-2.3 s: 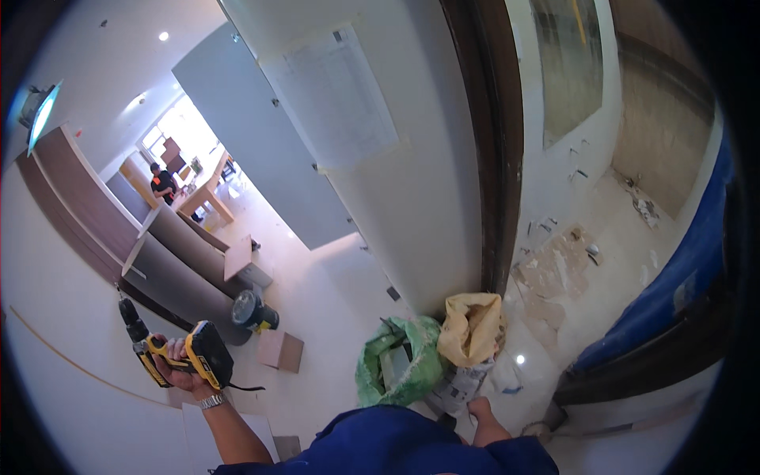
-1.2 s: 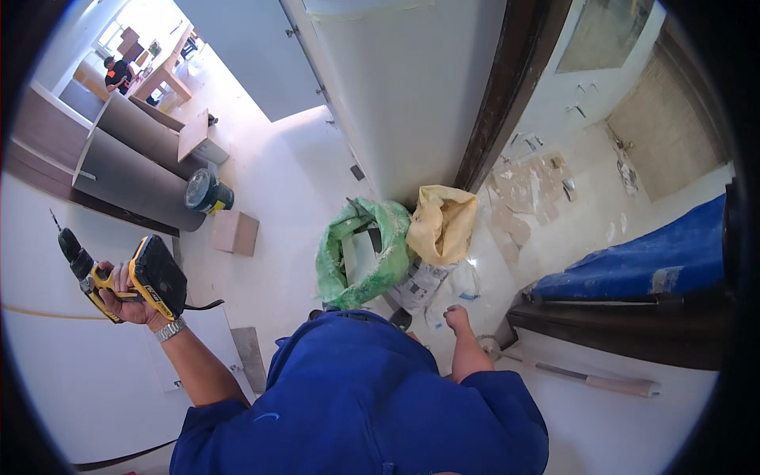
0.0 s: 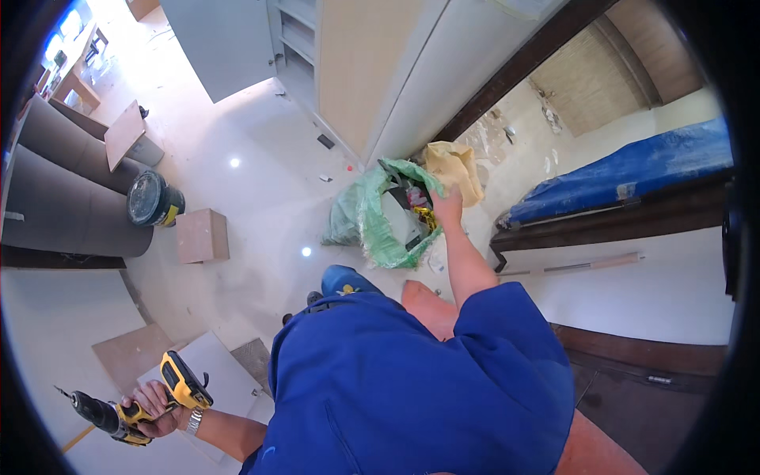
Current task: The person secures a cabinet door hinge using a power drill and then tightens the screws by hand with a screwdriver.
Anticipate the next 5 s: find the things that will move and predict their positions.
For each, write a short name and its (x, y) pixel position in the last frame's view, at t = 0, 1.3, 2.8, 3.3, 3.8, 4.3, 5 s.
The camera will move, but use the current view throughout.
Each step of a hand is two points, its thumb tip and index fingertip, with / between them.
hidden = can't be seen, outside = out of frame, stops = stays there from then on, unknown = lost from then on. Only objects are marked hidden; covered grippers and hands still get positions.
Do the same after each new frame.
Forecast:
yellow and black cordless drill: (133, 416) (118, 50) outside outside outside outside outside
left hand: (144, 427)/(127, 395) (106, 52)/(119, 38) outside outside outside outside outside
right hand: (431, 188)/(451, 181) (409, 115)/(432, 133) (303, 198)/(295, 207) (284, 114)/(285, 127) (231, 147)/(228, 161) (254, 130)/(249, 143) (270, 45)/(278, 54)

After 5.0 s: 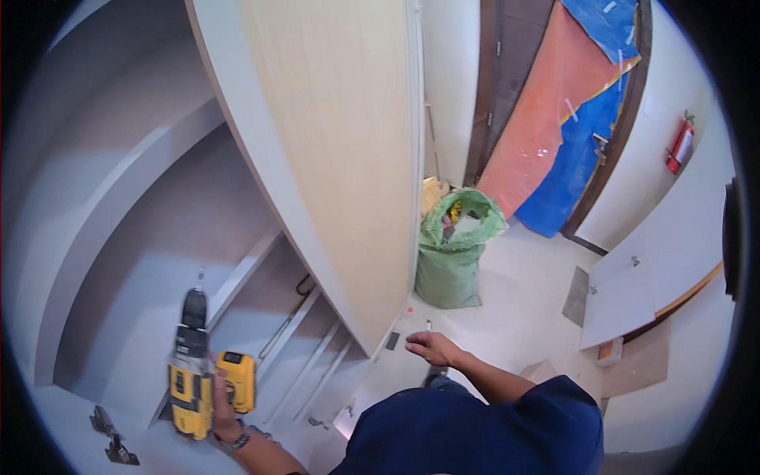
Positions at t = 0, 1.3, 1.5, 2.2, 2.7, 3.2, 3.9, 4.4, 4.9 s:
yellow and black cordless drill: (195, 378) (539, 274) (536, 253) (539, 216) (552, 215) (555, 215) (548, 218) (534, 216) (540, 214)
light wood cabinet door with white frame: (338, 154) (297, 67) (298, 71) (311, 141) (365, 211) (373, 223) (300, 106) (275, 97) (294, 96)
left hand: (218, 375)/(202, 358) (295, 256)/(269, 266) (296, 249)/(270, 262) (285, 257)/(266, 265) (293, 261)/(276, 276) (300, 267)/(287, 293) (308, 268)/(279, 287) (293, 258)/(268, 270) (311, 265)/(286, 280)
right hand: (411, 347)/(410, 340) (537, 251)/(538, 249) (535, 232)/(536, 231) (536, 197)/(534, 197) (549, 194)/(548, 195) (550, 193)/(549, 193) (543, 198)/(542, 198) (530, 196)/(529, 196) (537, 195)/(536, 194)

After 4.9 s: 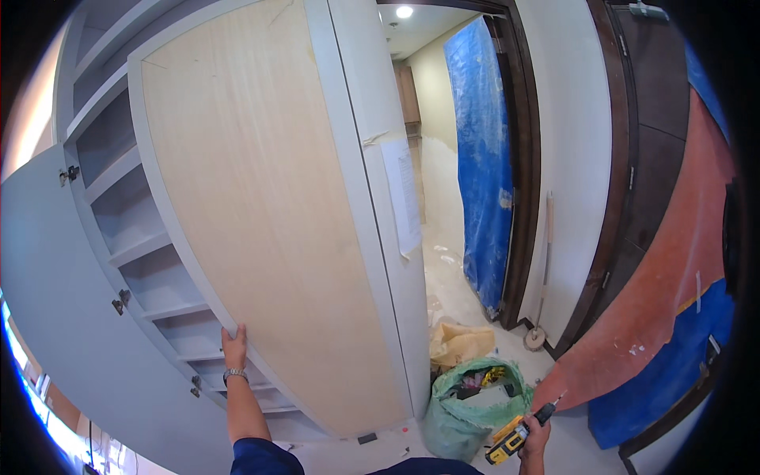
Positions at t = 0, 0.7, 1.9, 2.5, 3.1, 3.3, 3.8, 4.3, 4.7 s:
yellow and black cordless drill: (513, 438) (521, 448) (513, 444) (512, 445) (509, 456) (510, 456) (516, 452) stops
light wood cabinet door with white frame: (264, 220) (257, 230) (291, 247) (312, 336) (315, 340) (314, 342) (324, 354) stops
left hand: (242, 323)/(232, 320) (240, 337)/(225, 335) (249, 314)/(232, 312) (244, 310)/(231, 311) (245, 310)/(229, 312) (246, 312)/(227, 316) stops
right hand: (529, 414)/(533, 412) (536, 422)/(540, 422) (529, 416)/(533, 411) (529, 419)/(531, 417) (527, 429)/(530, 428) (528, 429)/(531, 427) stops

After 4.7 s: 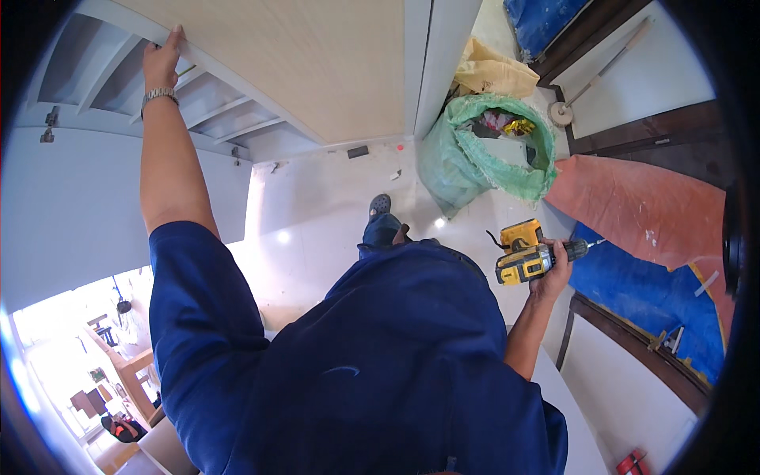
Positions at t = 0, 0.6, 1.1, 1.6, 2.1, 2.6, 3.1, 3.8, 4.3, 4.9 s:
yellow and black cordless drill: (527, 260) (526, 258) (527, 258) (511, 254) (436, 236) (470, 253) (508, 296) (504, 292) (511, 281) (508, 289)
light wood cabinet door with white frame: (306, 53) (307, 57) (309, 68) (293, 16) (218, 18) (304, 34) (299, 28) (278, 20) (271, 25) (270, 28)
left hand: (180, 24)/(158, 41) (178, 24)/(165, 34) (179, 38)/(168, 47) (143, 18)/(146, 10) (153, 13)/(159, 12) (174, 25)/(180, 23) (182, 32)/(179, 37) (172, 50)/(165, 63) (172, 65)/(169, 77) (172, 71)/(167, 83)
right hand: (559, 240)/(560, 238) (560, 237)/(561, 234) (558, 235)/(557, 233) (544, 223)/(543, 220) (469, 196)/(467, 196) (498, 228)/(497, 230) (522, 277)/(523, 279) (491, 291)/(493, 293) (498, 283)/(501, 284) (499, 292)/(501, 292)

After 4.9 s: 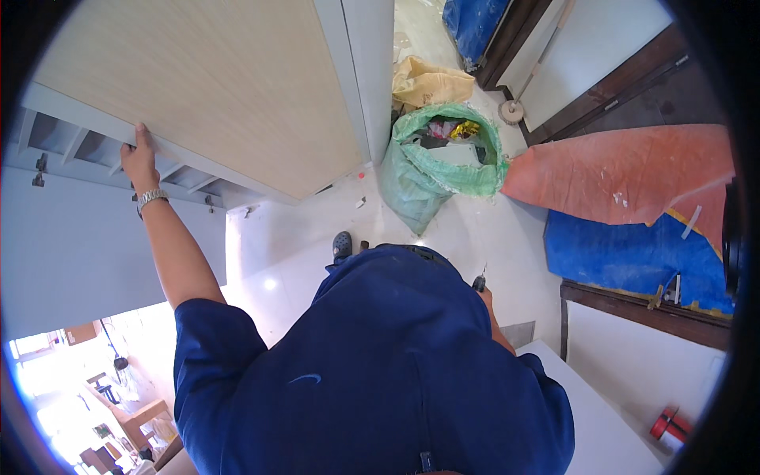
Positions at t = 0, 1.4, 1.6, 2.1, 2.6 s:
light wood cabinet door with white frame: (220, 77) outside (212, 35) (220, 87) (209, 94)
left hand: (143, 121)/(139, 132) (146, 136)/(136, 144) (148, 124)/(138, 137) (140, 131)/(134, 143) (147, 158)/(140, 163)

